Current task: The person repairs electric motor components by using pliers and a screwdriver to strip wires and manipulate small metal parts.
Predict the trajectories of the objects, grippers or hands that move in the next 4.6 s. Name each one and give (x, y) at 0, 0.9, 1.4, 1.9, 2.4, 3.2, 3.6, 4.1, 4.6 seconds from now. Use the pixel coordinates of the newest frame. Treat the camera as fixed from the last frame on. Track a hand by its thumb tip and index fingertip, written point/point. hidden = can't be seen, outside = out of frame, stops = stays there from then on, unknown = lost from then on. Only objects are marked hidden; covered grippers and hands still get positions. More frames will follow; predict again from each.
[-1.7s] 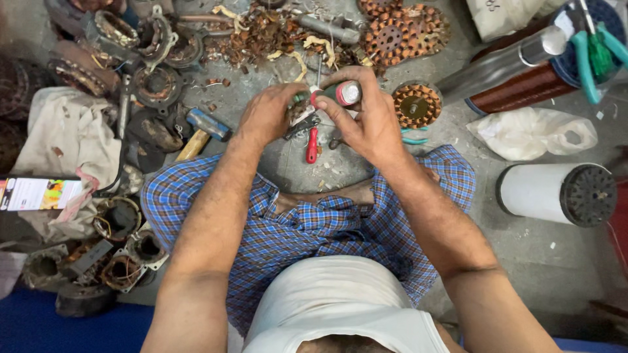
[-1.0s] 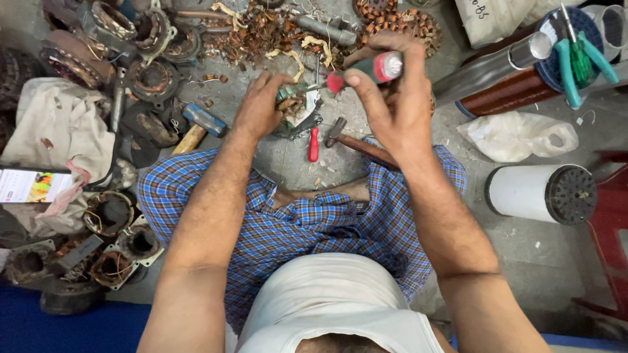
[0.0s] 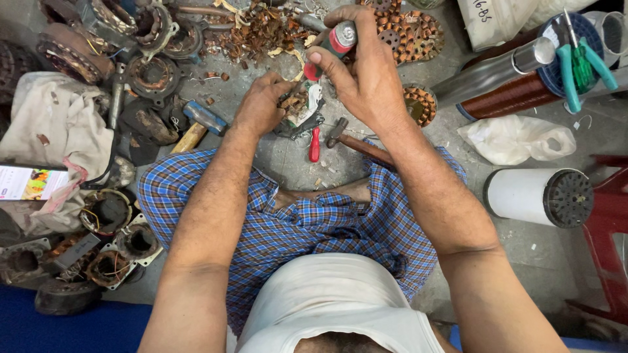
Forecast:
large red and green screwdriver: (322, 57) (285, 46) (271, 35) (270, 37) (287, 48) (297, 58) (301, 58) (298, 58) (290, 64)
small hammer with brown handle: (363, 147) (363, 147) (363, 147) (368, 143) (370, 140) hidden hidden (406, 32) (374, 36)
left hand: (279, 114)/(294, 85) (299, 77)/(285, 76) (293, 69)/(290, 72) (292, 71)/(292, 73) (298, 80)/(292, 66) (307, 85)/(289, 85) (308, 84)/(291, 81) (305, 85)/(287, 82) (298, 85)/(283, 78)

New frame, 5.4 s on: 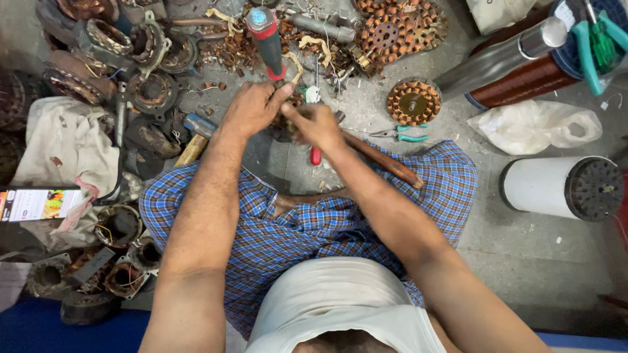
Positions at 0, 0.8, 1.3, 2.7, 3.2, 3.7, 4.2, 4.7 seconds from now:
large red and green screwdriver: (275, 67) (259, 60) (246, 52) (250, 65) stops
fan stator with shaft and old windings: (290, 111) (289, 114) (288, 112) (282, 111) (275, 97) (275, 91) (280, 100) (267, 81)
left hand: (290, 87)/(278, 101) (284, 82)/(273, 95) (276, 76)/(271, 83) (279, 92)/(270, 85) (271, 84)/(263, 78) (268, 92)/(265, 79) (277, 100)/(274, 84) (250, 70)/(245, 64)
right hand: (289, 113)/(295, 124) (285, 110)/(287, 117) (285, 111)/(289, 113) (280, 106)/(278, 107) (278, 147)/(276, 144) (254, 57)/(256, 48) outside (330, 149)/(327, 137)

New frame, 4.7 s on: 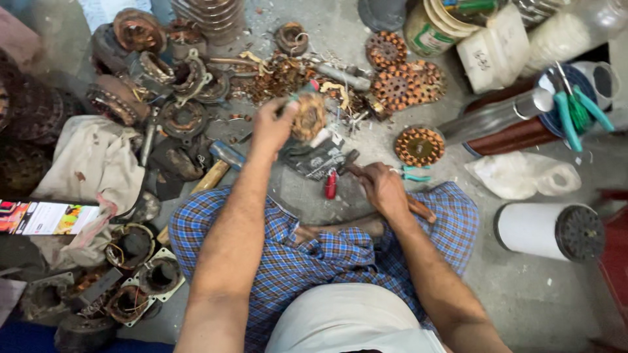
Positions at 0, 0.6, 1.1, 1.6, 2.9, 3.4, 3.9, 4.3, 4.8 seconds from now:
fan stator with shaft and old windings: (306, 116) (260, 88) (152, 69) (257, 66) (154, 66) (169, 75) (242, 68) (240, 68) (201, 64)
rusty metal pliers: (234, 67) (234, 67) (234, 67) (234, 67) (234, 67) (234, 67) (234, 67) (234, 67) (248, 44)
black and green printed packet: (316, 157) (316, 157) (314, 135) (300, 128) stops
left hand: (293, 106)/(286, 101) (215, 78)/(247, 59) (99, 96)/(118, 47) (207, 59)/(227, 45) (135, 92)/(149, 52) (147, 85)/(159, 54) (217, 79)/(202, 59) (196, 56)/(208, 58) (151, 62)/(171, 52)
right hand: (359, 177)/(356, 167) (350, 184)/(346, 171) (314, 175)/(307, 147) (262, 45)/(254, 47) (28, 219)/(13, 197) (38, 210)/(20, 181) (285, 83)/(284, 79) (307, 41)/(299, 35) (275, 54)/(273, 46)

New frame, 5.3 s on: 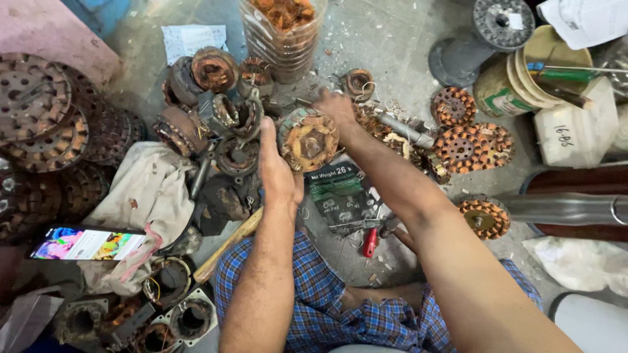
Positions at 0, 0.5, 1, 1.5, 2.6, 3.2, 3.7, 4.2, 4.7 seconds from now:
fan stator with shaft and old windings: (309, 140) (359, 158) (376, 178) (387, 180) (406, 199) (409, 207) (389, 191) (373, 179) (376, 194)
rusty metal pliers: (309, 101) (458, 176) (428, 233) (410, 250) (467, 260) (458, 257) (416, 220) (415, 228) (490, 286)
left hand: (264, 123)/(287, 113) (366, 164)/(357, 138) (381, 193)/(386, 163) (392, 193)/(395, 161) (402, 215)/(416, 182) (416, 207)/(424, 188) (373, 170)/(383, 162) (349, 158)/(371, 147) (354, 177)/(375, 165)
right hand: (316, 113)/(320, 106) (438, 182)/(447, 169) (426, 242)/(429, 224) (393, 246)/(384, 246) (427, 266)/(425, 232) (417, 270)/(423, 274) (387, 220)/(400, 219) (388, 241)/(383, 242) (459, 271)/(399, 249)

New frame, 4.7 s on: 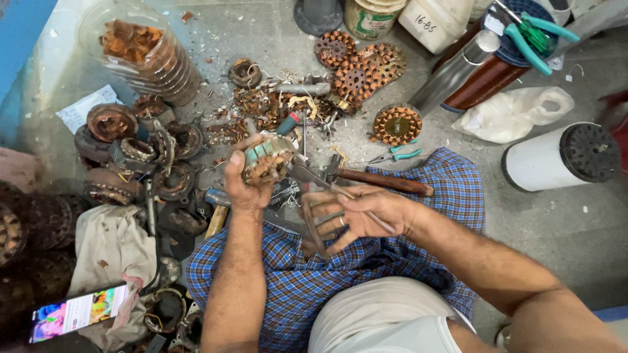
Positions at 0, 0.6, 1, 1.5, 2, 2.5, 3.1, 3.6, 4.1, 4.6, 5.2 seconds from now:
fan stator with shaft and old windings: (267, 161) (272, 166) (272, 164) (266, 157) (260, 154) (262, 158) (267, 161) (272, 148) (240, 154) (245, 155) (261, 163)
rusty metal pliers: (322, 196) (332, 201) (328, 201) (313, 169) (308, 201) (313, 201) (319, 203) (312, 181) (299, 191) (299, 200) (314, 203)
left hand: (236, 155)/(256, 137) (245, 165)/(259, 148) (246, 164)/(256, 146) (243, 159)/(255, 131) (219, 147)/(247, 125) (225, 159)/(246, 133) (247, 171)/(252, 141) (269, 149)/(265, 131) (195, 154)/(225, 132) (203, 153)/(234, 134) (226, 163)/(246, 147)
right hand: (341, 196)/(304, 200) (343, 204)/(321, 206) (335, 207)/(325, 234) (326, 181)/(331, 165) (323, 215)/(298, 209) (343, 193)/(294, 206) (329, 206)/(301, 240) (304, 204)/(314, 207) (306, 214)/(324, 200) (319, 212)/(280, 205) (321, 196)/(301, 205)

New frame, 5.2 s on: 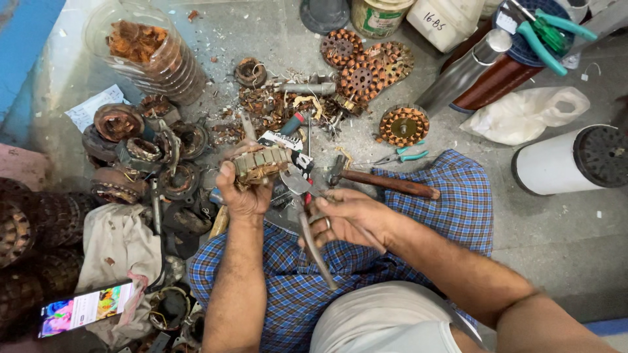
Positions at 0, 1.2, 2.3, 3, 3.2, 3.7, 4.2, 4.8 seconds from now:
fan stator with shaft and old windings: (261, 165) (262, 166) (257, 160) (260, 160) (264, 163) (264, 159) (272, 156) (271, 157)
rusty metal pliers: (314, 206) (313, 200) (313, 186) (312, 195) (317, 196) (310, 183) (295, 179) (297, 190)
left hand: (226, 165)/(245, 149) (238, 173)/(243, 158) (236, 164)/(239, 143) (260, 171)/(257, 147) (268, 172)/(263, 147) (256, 169)/(256, 139) (252, 155)/(258, 137) (253, 162)/(257, 145)
right hand: (321, 199)/(301, 208) (319, 206)/(304, 217) (311, 211)/(329, 209) (325, 227)/(306, 204) (328, 220)/(312, 202) (315, 208)/(326, 197) (305, 203)/(302, 183) (314, 219)/(303, 189)

